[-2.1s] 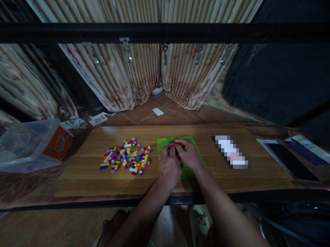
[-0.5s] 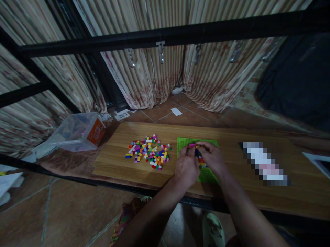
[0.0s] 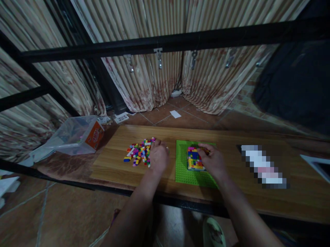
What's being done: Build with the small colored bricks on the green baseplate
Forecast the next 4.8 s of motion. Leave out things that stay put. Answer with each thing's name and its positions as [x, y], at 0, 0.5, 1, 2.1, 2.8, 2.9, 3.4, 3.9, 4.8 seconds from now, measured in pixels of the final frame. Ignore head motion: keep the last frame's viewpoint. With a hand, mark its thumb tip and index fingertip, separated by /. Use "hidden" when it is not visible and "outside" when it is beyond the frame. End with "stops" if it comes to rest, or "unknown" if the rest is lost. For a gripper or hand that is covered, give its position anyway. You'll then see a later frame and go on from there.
left hand: [165, 149]/[166, 146] [169, 145]/[172, 147] [188, 149]/[189, 149] [192, 150]/[195, 147] [190, 150]/[192, 140] [190, 150]/[192, 140] [191, 149]/[192, 140] [191, 149]/[193, 141] [192, 150]/[196, 142]
right hand: [199, 149]/[197, 145] [204, 148]/[201, 144] [206, 147]/[201, 144] [206, 147]/[202, 145] [197, 147]/[198, 143] [196, 148]/[197, 143] [196, 147]/[196, 145] [195, 147]/[193, 146] [199, 148]/[194, 146]

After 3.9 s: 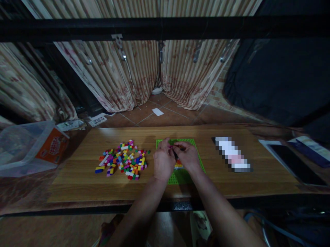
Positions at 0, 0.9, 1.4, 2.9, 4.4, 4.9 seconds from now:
left hand: [170, 149]/[171, 140] [171, 149]/[174, 141] [173, 154]/[177, 145] [147, 155]/[150, 154] [168, 152]/[169, 144] [168, 152]/[169, 143]

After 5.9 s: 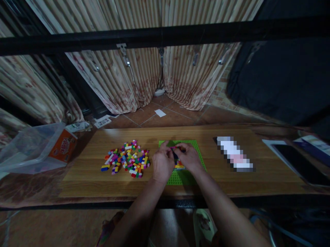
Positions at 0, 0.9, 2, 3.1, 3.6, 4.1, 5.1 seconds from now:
left hand: [169, 152]/[169, 142] [171, 152]/[169, 143] [141, 152]/[144, 149] [166, 152]/[169, 144] [169, 151]/[171, 145] [163, 150]/[169, 149] [167, 155]/[171, 152]

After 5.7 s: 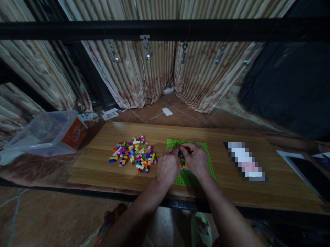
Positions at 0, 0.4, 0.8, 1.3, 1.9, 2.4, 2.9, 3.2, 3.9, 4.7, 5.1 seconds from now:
left hand: [176, 156]/[179, 151] [176, 156]/[179, 152] [176, 154]/[180, 151] [180, 152]/[181, 146] [183, 152]/[182, 143] [179, 154]/[185, 152] [184, 157]/[187, 153] [184, 157]/[187, 154] [184, 159]/[188, 156] [160, 156]/[166, 152] [154, 163]/[158, 164]
right hand: [182, 147]/[181, 147] [182, 147]/[179, 147] [185, 146]/[181, 145] [192, 146]/[188, 144] [187, 149]/[183, 149] [190, 149]/[187, 150] [189, 150]/[187, 151] [193, 148]/[190, 147] [190, 151]/[188, 149] [190, 150]/[188, 149] [194, 148]/[191, 147]

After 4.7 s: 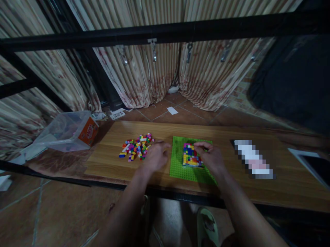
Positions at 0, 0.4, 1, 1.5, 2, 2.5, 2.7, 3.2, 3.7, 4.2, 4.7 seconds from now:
small pink brick: hidden [162, 157] [178, 149] [187, 145] [190, 146] hidden hidden hidden hidden hidden hidden
left hand: [166, 152]/[172, 148] [161, 158]/[165, 160] [177, 152]/[180, 152] [189, 146]/[187, 146] [192, 147]/[189, 148] [189, 151]/[193, 151] [191, 153]/[195, 154] [192, 154]/[197, 152] unknown
right hand: [195, 146]/[193, 146] [199, 144]/[196, 143] [201, 143]/[198, 142] [194, 147]/[192, 144] stops

